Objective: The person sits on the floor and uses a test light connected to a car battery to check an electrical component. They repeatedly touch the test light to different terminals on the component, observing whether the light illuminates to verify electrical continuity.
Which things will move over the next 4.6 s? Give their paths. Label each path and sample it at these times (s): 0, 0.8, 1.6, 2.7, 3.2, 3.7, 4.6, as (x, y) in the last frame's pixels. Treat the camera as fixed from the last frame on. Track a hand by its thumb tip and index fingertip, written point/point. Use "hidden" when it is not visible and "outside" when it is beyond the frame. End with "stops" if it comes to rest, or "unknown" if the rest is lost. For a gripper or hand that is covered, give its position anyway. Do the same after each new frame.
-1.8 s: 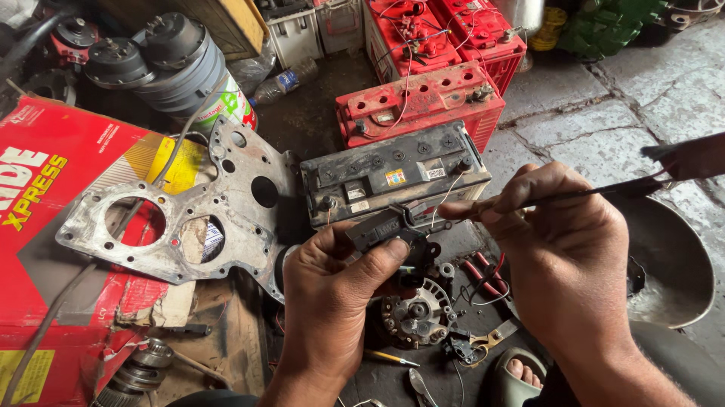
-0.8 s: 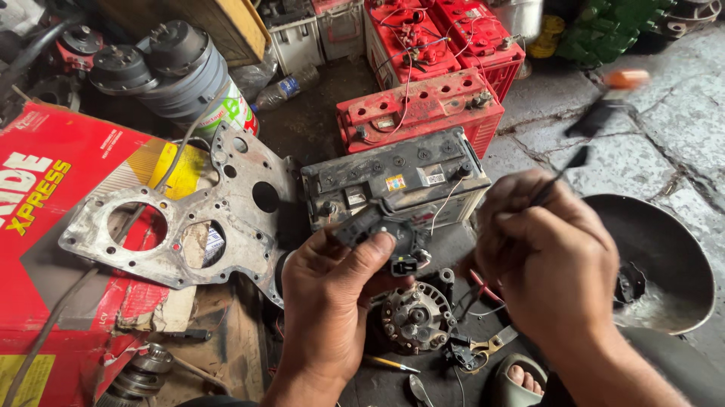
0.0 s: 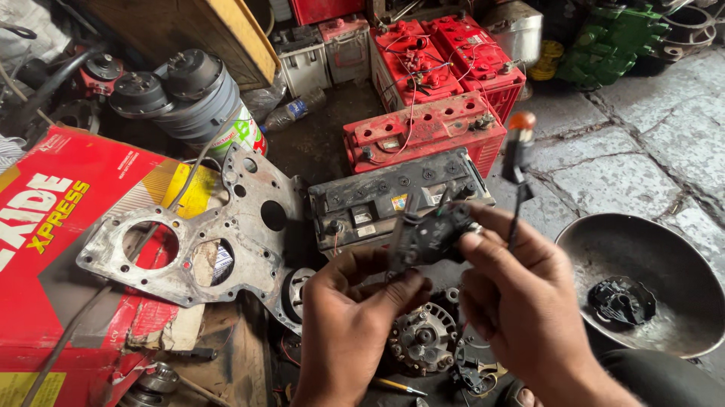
black voltage regulator: (433, 235) (433, 292) (434, 289) (413, 264) (413, 267) (388, 251) (389, 252)
test light with amber bulb: (517, 164) (453, 177) (459, 173) (622, 156) (604, 183) (558, 217) (559, 308)
long white battery lead: (453, 212) (441, 224) (440, 226) (454, 213) (455, 211) (447, 219) (441, 221)
left hand: (411, 270)/(405, 259) (391, 265)/(408, 259) (395, 265)/(402, 263) (372, 249)/(386, 250) (375, 252)/(387, 252) (344, 246)/(357, 246) (349, 248)/(364, 250)
right hand: (472, 242)/(463, 217) (450, 270)/(433, 249) (451, 270)/(431, 248) (504, 210)/(479, 206) (483, 224)/(460, 220) (448, 258)/(434, 252) (423, 296)/(411, 278)

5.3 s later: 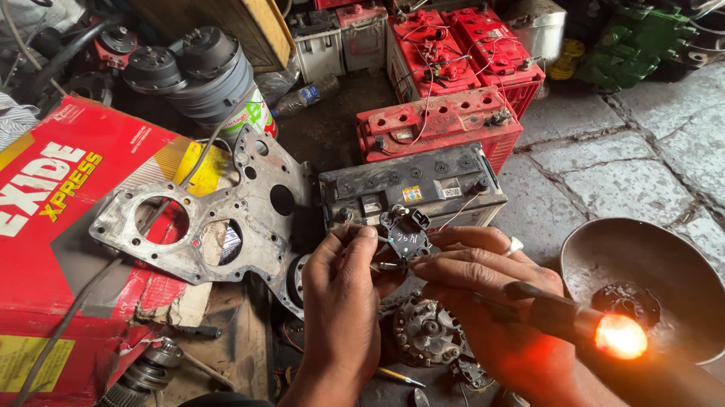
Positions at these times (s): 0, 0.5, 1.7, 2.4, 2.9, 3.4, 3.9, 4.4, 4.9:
black voltage regulator: (406, 236) (398, 233) (417, 241) (436, 271) (409, 297) (386, 345) (349, 290) (355, 291) (374, 306)
test light with amber bulb: (555, 315) (520, 381) (616, 218) (472, 182) (528, 199) (503, 256) (416, 403) (405, 387) (412, 402)
long white battery lead: (460, 210) (448, 221) (459, 209) (456, 248) (454, 279) (425, 294) (407, 282) (392, 279) (406, 273)
left hand: (365, 231)/(380, 236) (355, 229)/(368, 229) (378, 231)/(388, 235) (408, 249)/(425, 249) (366, 264)/(383, 269) (347, 310)/(361, 314) (309, 264)/(321, 261) (315, 264)/(329, 263) (344, 272)/(355, 285)
right hand: (429, 289)/(422, 263) (422, 318)/(414, 290) (517, 258)/(491, 244) (461, 260)/(453, 249) (525, 253)/(495, 265) (465, 349)/(444, 332) outside (396, 402)/(402, 391) outside

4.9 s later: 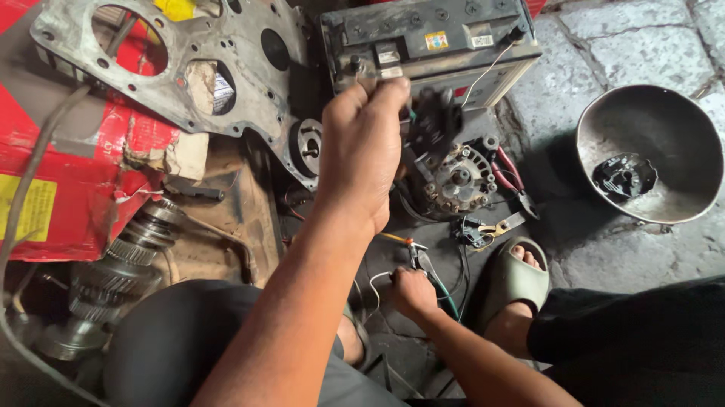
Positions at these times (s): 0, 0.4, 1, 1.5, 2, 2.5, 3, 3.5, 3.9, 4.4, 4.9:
black voltage regulator: (431, 127) (423, 167) (416, 180) (409, 245) (405, 252) (404, 258) (411, 250) (394, 248) (397, 253) stops
small metal tool: (400, 281) (400, 279) (433, 256) (443, 246) (457, 232) (458, 233) (454, 228) (435, 243) (422, 245) stops
long white battery lead: (478, 79) (477, 100) (472, 111) (459, 113) (459, 113) (469, 103) (465, 106) (447, 117) (446, 122) (444, 126) (454, 125)
thin red battery lead: hidden (367, 104) (371, 102) (380, 137) (387, 132) (388, 130) (390, 130) (383, 129) (386, 135) (386, 135) (391, 136)
left hand: (397, 82)/(408, 102) (424, 131)/(428, 147) (413, 145)/(417, 169) (427, 231)/(419, 230) (412, 247)/(413, 229) (421, 259)/(420, 214) (432, 221)/(423, 224) (409, 227)/(407, 224) (415, 234)/(413, 230) (414, 242)/(412, 237) (422, 241)/(412, 235)
right hand: (386, 278)/(393, 276) (393, 290)/(401, 287) (417, 267)/(431, 274) (433, 249)/(437, 253) (433, 237)/(428, 231) (435, 249)/(422, 233) (430, 234)/(424, 230) (416, 246)/(432, 258) (415, 251)/(422, 248) (412, 252)/(424, 253) (414, 251)/(422, 247)

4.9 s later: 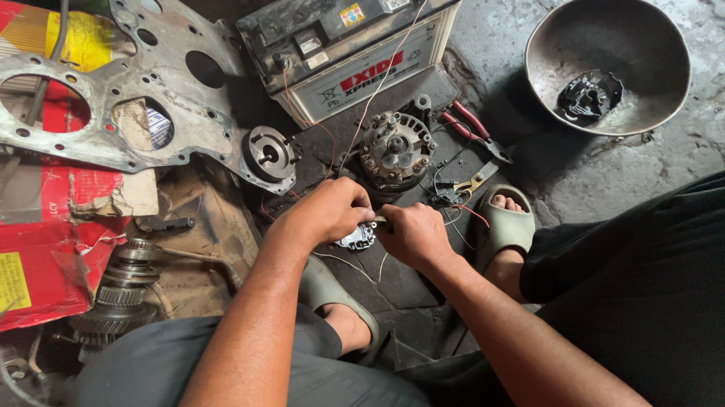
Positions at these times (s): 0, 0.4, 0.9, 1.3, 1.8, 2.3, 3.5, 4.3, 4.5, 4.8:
black voltage regulator: (358, 235) (360, 207) (357, 163) (333, 131) (332, 74) (249, 92) (322, 191) (331, 201) (335, 199) hidden
test light with amber bulb: hidden hidden hidden (406, 233) (415, 222) (425, 209) (478, 199) (520, 181) (528, 177) (537, 172)
short white wire: (374, 280) (374, 280) (376, 223) (386, 251) (386, 251) (386, 251) hidden (488, 170) (503, 162) (511, 159)
small metal tool: (382, 222) (372, 239) (363, 253) (368, 242) stops
long white battery lead: (374, 96) (378, 97) (391, 67) (391, 58) (402, 22) (378, 76) (390, 72) (401, 60) stops
thin red battery lead: (317, 124) (309, 118) (277, 115) (249, 96) (219, 101) hidden (264, 130) (283, 120) (288, 128) (316, 167)
left hand: (375, 217)/(367, 213) (379, 190)/(359, 189) (343, 122)/(355, 158) (314, 104)/(330, 113) (321, 57)/(325, 46) (236, 83)/(226, 64) (323, 160)/(333, 175) (326, 179)/(330, 196) (330, 190)/(320, 189) (376, 286)/(378, 254)
right hand: (377, 228)/(385, 221) (369, 255)/(366, 235) (359, 263)/(363, 239) (401, 249)/(412, 246) (538, 152)/(518, 156) (406, 224)/(405, 220) (453, 209)/(456, 209) (492, 183)/(494, 183) (503, 171)/(505, 176) (511, 172)/(511, 176)

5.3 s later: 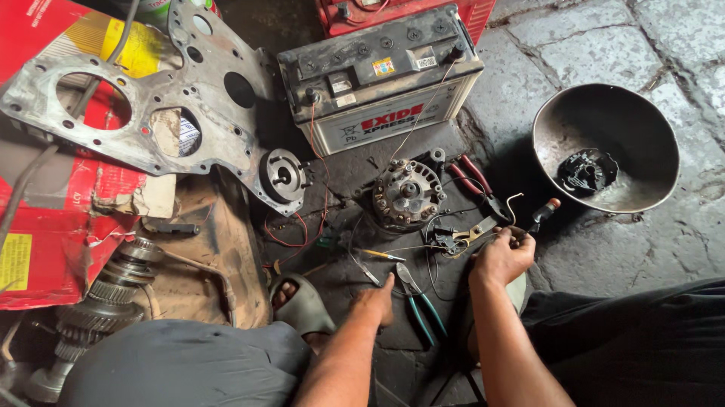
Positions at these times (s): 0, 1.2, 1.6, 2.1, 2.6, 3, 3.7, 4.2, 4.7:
black voltage regulator: hidden hidden hidden (408, 296) (390, 304) (383, 330) (356, 277) (317, 204) (396, 187)
test light with amber bulb: (537, 219) (439, 245) (453, 246) (427, 261) (419, 259) (420, 260) (491, 252) (711, 121) outside
short white wire: (511, 206) hidden (338, 287) (330, 286) (319, 280) (337, 286) (386, 280) (335, 79) (460, 100)
left hand: (387, 316)/(395, 263) (399, 313)/(388, 273) (398, 304)/(394, 273) (412, 290)/(411, 243) (401, 299)/(411, 280) (390, 318)/(393, 304) (349, 322)/(352, 311) (309, 195)/(328, 151) (389, 192)/(394, 139)
right hand: (510, 218)/(511, 221) (423, 255)/(420, 254) (441, 246)/(435, 253) (418, 267)/(408, 272) (410, 263)/(397, 268) (414, 264)/(403, 270) (478, 250)/(467, 252) (627, 157)/(613, 161) (505, 46)/(496, 50)

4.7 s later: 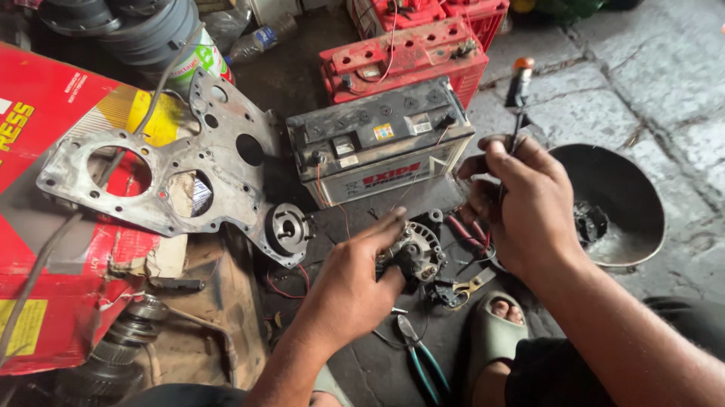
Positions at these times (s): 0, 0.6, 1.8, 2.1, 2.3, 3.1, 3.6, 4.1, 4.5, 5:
black voltage regulator: (399, 260) (435, 247) (397, 213) (405, 216) (406, 215) (340, 199) (225, 192) (371, 203) (392, 202) (407, 200)
test light with amber bulb: (518, 96) (469, 99) (443, 155) (445, 150) (446, 155) (457, 135) (607, 28) (510, 77) (534, 86) (567, 119)
short white wire: (455, 175) (444, 129) (413, 182) (420, 184) (419, 187) (410, 168) (260, 138) (382, 158) (402, 161) (412, 157)
thin red battery lead: (340, 215) (340, 215) (326, 163) (326, 164) (326, 163) (322, 170) (320, 174) (322, 160) stops
left hand: (392, 266)/(396, 214) (421, 260)/(430, 220) (374, 182)/(394, 178) (379, 177)/(404, 184) (370, 171)/(400, 182) (325, 166)/(338, 172) (186, 153)/(204, 159) (339, 175)/(352, 177) (364, 181)/(375, 179) (375, 181)/(388, 181)
right hand: (492, 143)/(484, 145) (451, 143)/(449, 151) (454, 202)/(443, 192) (453, 200)/(444, 189) (452, 199)/(450, 196) (460, 166)/(462, 171) (561, 86)/(538, 77) (474, 147)/(456, 128) (453, 169)/(454, 155) (455, 163)/(473, 153)

